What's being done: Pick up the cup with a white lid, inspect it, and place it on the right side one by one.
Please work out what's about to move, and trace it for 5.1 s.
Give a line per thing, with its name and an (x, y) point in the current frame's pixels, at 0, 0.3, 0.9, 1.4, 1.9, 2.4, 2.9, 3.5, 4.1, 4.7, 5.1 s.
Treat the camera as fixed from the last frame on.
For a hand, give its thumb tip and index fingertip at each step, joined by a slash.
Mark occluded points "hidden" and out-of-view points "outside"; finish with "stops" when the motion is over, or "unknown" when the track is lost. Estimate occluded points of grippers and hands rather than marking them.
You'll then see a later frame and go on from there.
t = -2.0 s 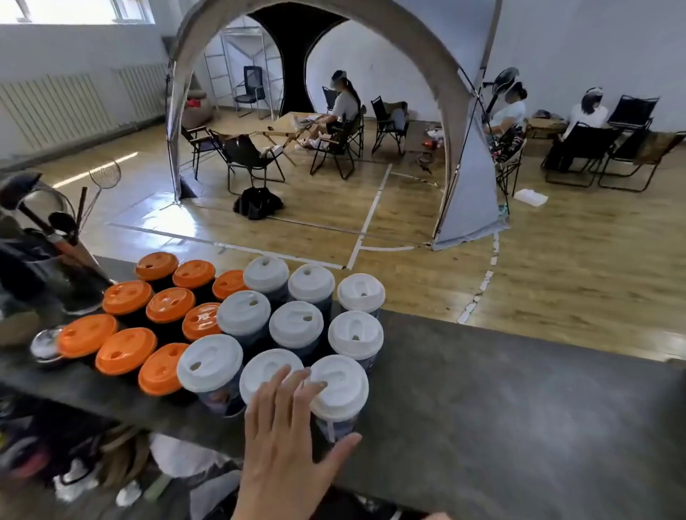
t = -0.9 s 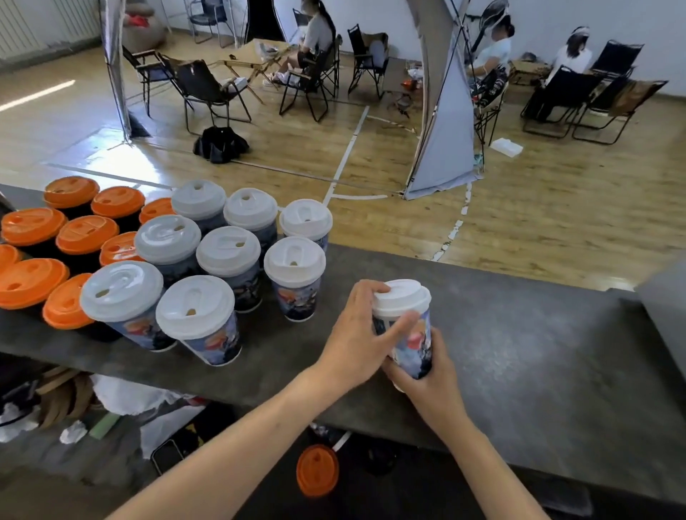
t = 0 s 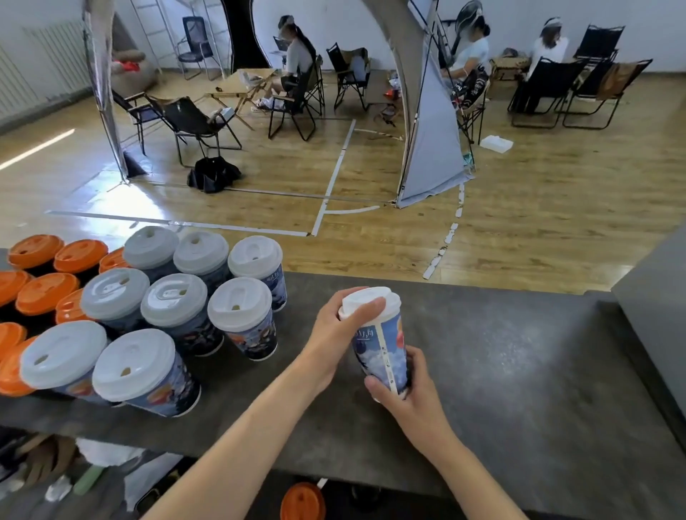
blue printed paper cup with white lid: (377, 340) (387, 340) (391, 336) (395, 340) (407, 339) (398, 354) (393, 358) (390, 360) (393, 363) (392, 363) (390, 357)
left hand: (385, 305)/(371, 292) (398, 299)/(383, 290) (409, 301)/(392, 290) (409, 304)/(400, 293) (431, 340)/(405, 295) (366, 332)/(383, 312) (362, 330)/(385, 318) (365, 321)/(391, 320) (380, 318)/(411, 324) (377, 318)/(411, 330) (365, 318)/(391, 320)
right hand: (365, 378)/(387, 343) (384, 365)/(391, 342) (395, 356)/(394, 337) (398, 354)/(390, 338) (372, 376)/(402, 331) (365, 386)/(400, 334) (356, 391)/(389, 337) (356, 395)/(394, 340) (355, 397)/(387, 338) (356, 398)/(380, 346) (357, 391)/(389, 341)

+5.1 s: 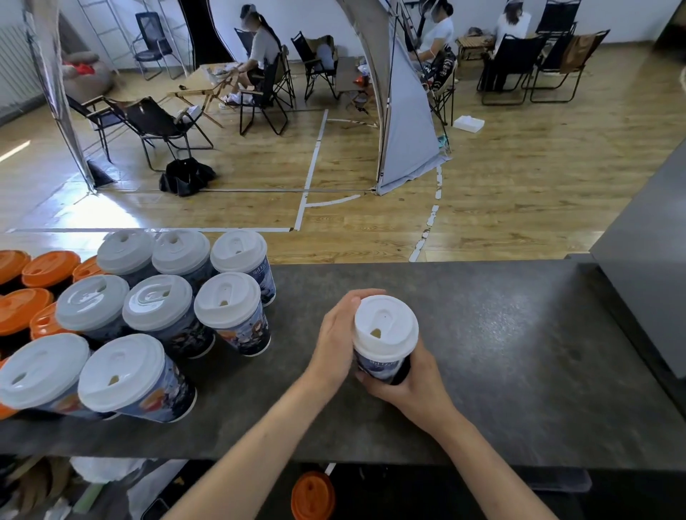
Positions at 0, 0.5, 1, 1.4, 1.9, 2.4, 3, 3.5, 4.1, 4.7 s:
blue printed paper cup with white lid: (385, 339) (387, 342) (382, 341) (379, 343) (372, 343) (375, 348) (381, 341) (390, 321) (358, 355) (558, 273)
left hand: (357, 301)/(383, 300) (360, 298)/(384, 302) (352, 296)/(378, 300) (348, 303)/(378, 304) (348, 304)/(375, 302) (353, 305)/(381, 307) (359, 285)/(384, 300) (331, 295)/(377, 301) (379, 339)/(333, 299) (257, 331)/(233, 286)
right hand: (356, 374)/(382, 322) (357, 377)/(381, 325) (356, 377)/(383, 322) (352, 381)/(385, 325) (348, 382)/(373, 321) (346, 388)/(373, 323) (358, 375)/(371, 333) (380, 340)/(411, 301) (360, 409)/(376, 327) (517, 297)/(564, 272)

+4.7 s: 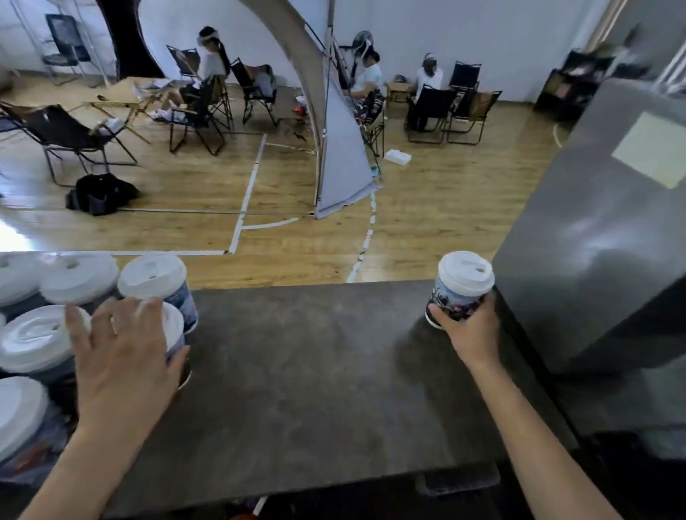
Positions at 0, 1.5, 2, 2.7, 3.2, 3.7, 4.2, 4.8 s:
blue printed paper cup with white lid: (460, 289) (486, 276) stops
blue printed paper cup with white lid: (166, 341) (338, 339) (340, 342) (375, 378) stops
blue printed paper cup with white lid: (160, 289) (174, 291) (278, 328) (283, 333) stops
left hand: (172, 362)/(144, 314) (198, 294)/(154, 234) (296, 351)/(282, 290) (348, 386)/(342, 352) (334, 361)/(352, 342) (349, 345)/(375, 340) (353, 342)/(378, 335) (350, 347)/(372, 340)
right hand: (429, 313)/(465, 289) (318, 381)/(332, 342) (318, 381)/(333, 335) (356, 413)/(355, 378) (353, 421)/(353, 369) (349, 419)/(362, 361) stops

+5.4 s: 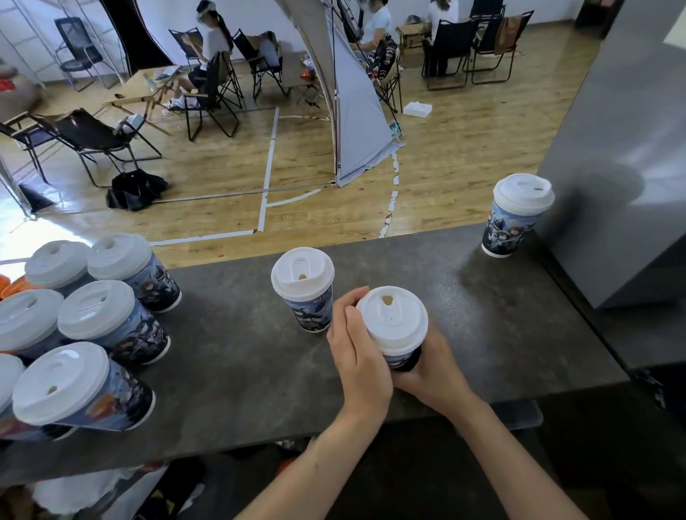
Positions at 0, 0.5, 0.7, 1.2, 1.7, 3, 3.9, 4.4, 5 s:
blue printed paper cup with white lid: (393, 328) (401, 329) (402, 330) (400, 331) (399, 332) (394, 332) (390, 339) (394, 326) (381, 300)
left hand: (353, 310)/(372, 296) (364, 297)/(392, 291) (362, 297)/(392, 291) (361, 299)/(388, 292) (375, 286)/(404, 288) (367, 286)/(397, 286) (348, 308)/(378, 300) (374, 252)/(397, 273) (395, 252)/(393, 261)
right hand: (368, 366)/(391, 305) (367, 365)/(386, 304) (368, 365)/(390, 303) (367, 366)/(385, 305) (375, 369)/(383, 315) (365, 371)/(380, 313) (367, 375)/(365, 326) (384, 358)/(369, 328) (408, 303)/(354, 298)

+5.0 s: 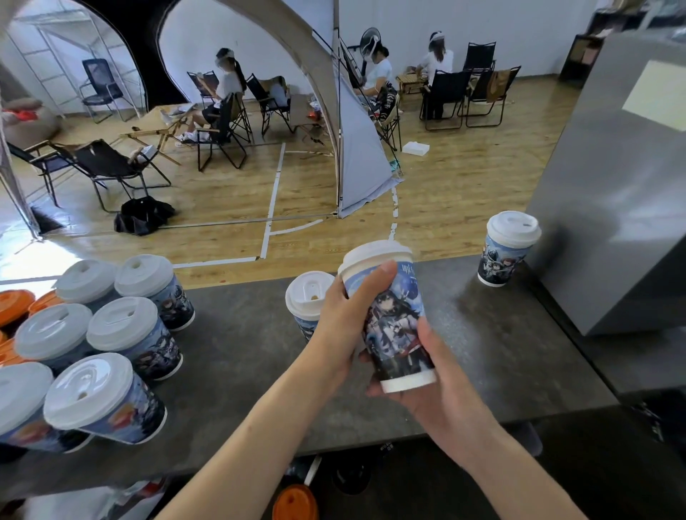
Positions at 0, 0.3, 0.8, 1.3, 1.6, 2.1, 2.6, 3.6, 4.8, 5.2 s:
blue printed paper cup with white lid: (389, 316) (391, 304) (381, 286) (391, 278) (388, 282) (388, 281) (388, 282) (393, 284) (420, 298) (480, 301)
left hand: (402, 274)/(398, 284) (404, 265)/(410, 280) (401, 249)/(395, 251) (382, 234)/(401, 248) (387, 236)/(400, 249) (367, 224)/(400, 244) (393, 241)/(388, 244) (398, 246)/(389, 239) (386, 337)/(387, 265) (429, 341)/(474, 286)
right hand: (414, 316)/(365, 315) (434, 304)/(357, 326) (416, 305)/(360, 320) (429, 285)/(355, 316) (422, 288)/(362, 316) (430, 291)/(362, 322) (433, 296)/(369, 304) (419, 290)/(366, 311) (420, 324)/(447, 282) (450, 346)/(478, 305)

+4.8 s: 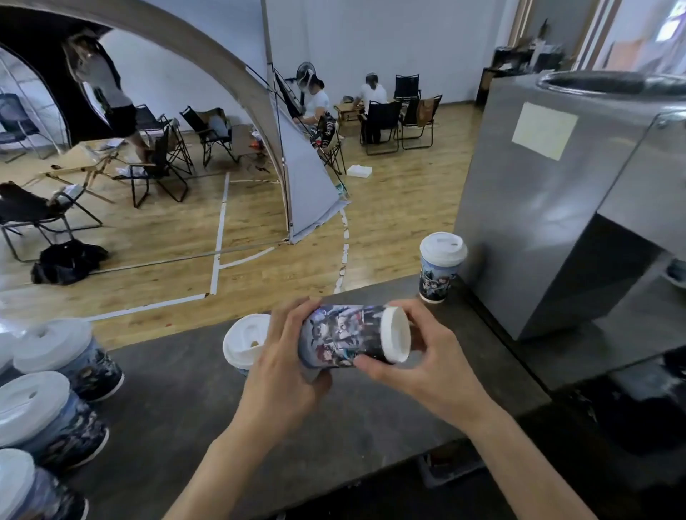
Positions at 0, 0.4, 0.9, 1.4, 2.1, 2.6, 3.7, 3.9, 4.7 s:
blue printed paper cup with white lid: (354, 336) (417, 326) (472, 298) stops
blue printed paper cup with white lid: (248, 343) (248, 343) (248, 343) (248, 343) (278, 378) (280, 379) (268, 383) (272, 379) (281, 373)
left hand: (330, 377)/(322, 304) (369, 377)/(406, 316) (385, 377)/(408, 343) (270, 341)/(234, 305) (242, 364)/(270, 352) (245, 370)/(270, 354) (238, 361)/(264, 349) (250, 349)/(277, 344) (245, 357)/(272, 343)
right hand: (357, 362)/(380, 315) (396, 373)/(417, 328) (445, 330)/(481, 306) (337, 394)/(340, 372) (271, 428)/(280, 374) (257, 421)/(284, 362) (247, 418)/(270, 360) (253, 424)/(276, 363) (259, 426)/(283, 358)

